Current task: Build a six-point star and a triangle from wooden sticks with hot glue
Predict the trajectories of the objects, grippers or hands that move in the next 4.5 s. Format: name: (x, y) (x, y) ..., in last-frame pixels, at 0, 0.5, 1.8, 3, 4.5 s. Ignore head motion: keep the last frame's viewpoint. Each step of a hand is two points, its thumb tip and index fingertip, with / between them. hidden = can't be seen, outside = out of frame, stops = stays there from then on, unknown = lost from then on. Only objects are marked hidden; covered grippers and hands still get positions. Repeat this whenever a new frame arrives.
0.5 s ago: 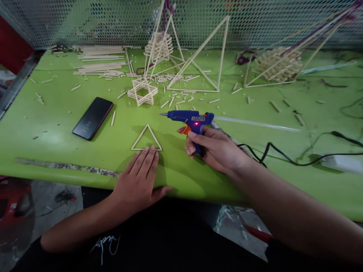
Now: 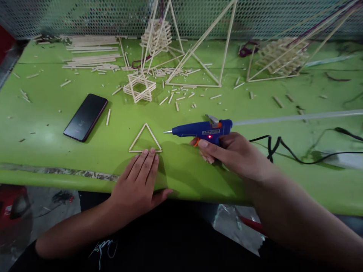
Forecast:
blue hot glue gun: (196, 130) (197, 141) stops

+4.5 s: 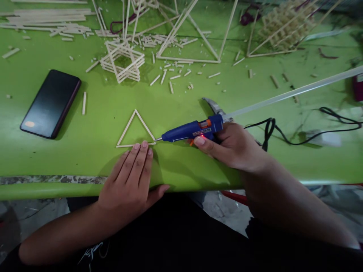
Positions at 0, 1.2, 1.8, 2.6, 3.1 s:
blue hot glue gun: (196, 130) (197, 131) (201, 129) (191, 104) (164, 114)
right hand: (188, 140)/(188, 146) (188, 142)/(182, 145) (190, 141)/(189, 145) (179, 116)/(186, 130) (150, 129)/(178, 134)

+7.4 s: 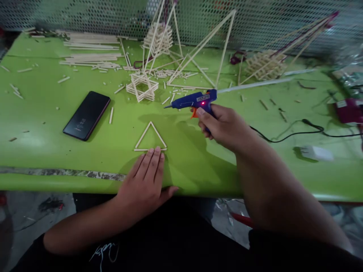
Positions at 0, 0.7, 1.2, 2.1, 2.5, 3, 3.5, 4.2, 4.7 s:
right hand: (191, 111)/(201, 123) (198, 102)/(209, 111) (159, 126)/(157, 126) (144, 137)/(143, 141) (144, 138)/(142, 141) (144, 137)/(140, 142) (148, 142)/(147, 147) (147, 142)/(147, 147) (150, 139)/(148, 145)

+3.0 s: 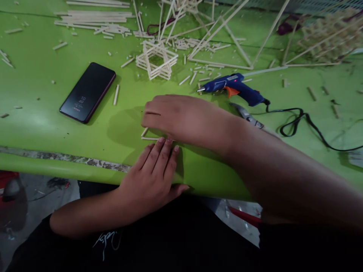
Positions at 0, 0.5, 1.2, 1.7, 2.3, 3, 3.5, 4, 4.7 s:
right hand: (153, 124)/(147, 129) (157, 130)/(154, 135) (155, 129)/(155, 136) (160, 126)/(157, 133) (158, 127)/(154, 133) (158, 121)/(148, 129) (156, 122)/(149, 131) stops

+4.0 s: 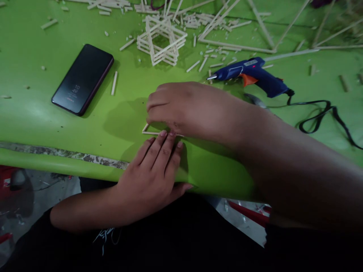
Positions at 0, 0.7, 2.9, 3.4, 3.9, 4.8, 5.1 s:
left hand: (191, 181)/(179, 143) (189, 181)/(179, 143) (187, 180)/(181, 141) (186, 180)/(181, 141) (186, 179)/(181, 141) (187, 180)/(179, 143) (173, 169)/(172, 129)

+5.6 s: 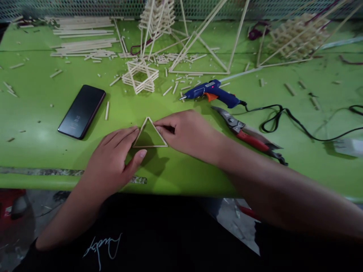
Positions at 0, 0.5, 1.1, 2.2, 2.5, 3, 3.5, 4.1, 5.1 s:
blue hot glue gun: (210, 89) (210, 89) (211, 88) (204, 82) (206, 81) (186, 119) (181, 122) stops
left hand: (144, 151)/(142, 132) (119, 142)/(125, 125) (126, 129)/(139, 121) (134, 138)/(146, 128) (135, 138)/(147, 128) (132, 140)/(146, 133) (134, 140)/(146, 132) stops
right hand: (155, 128)/(153, 134) (213, 93)/(217, 105) (223, 97)/(217, 98) (188, 98)/(178, 103) (183, 98)/(178, 98) (175, 127)/(183, 131) (173, 130)/(183, 133) (175, 129)/(187, 133) (174, 129)/(188, 133)

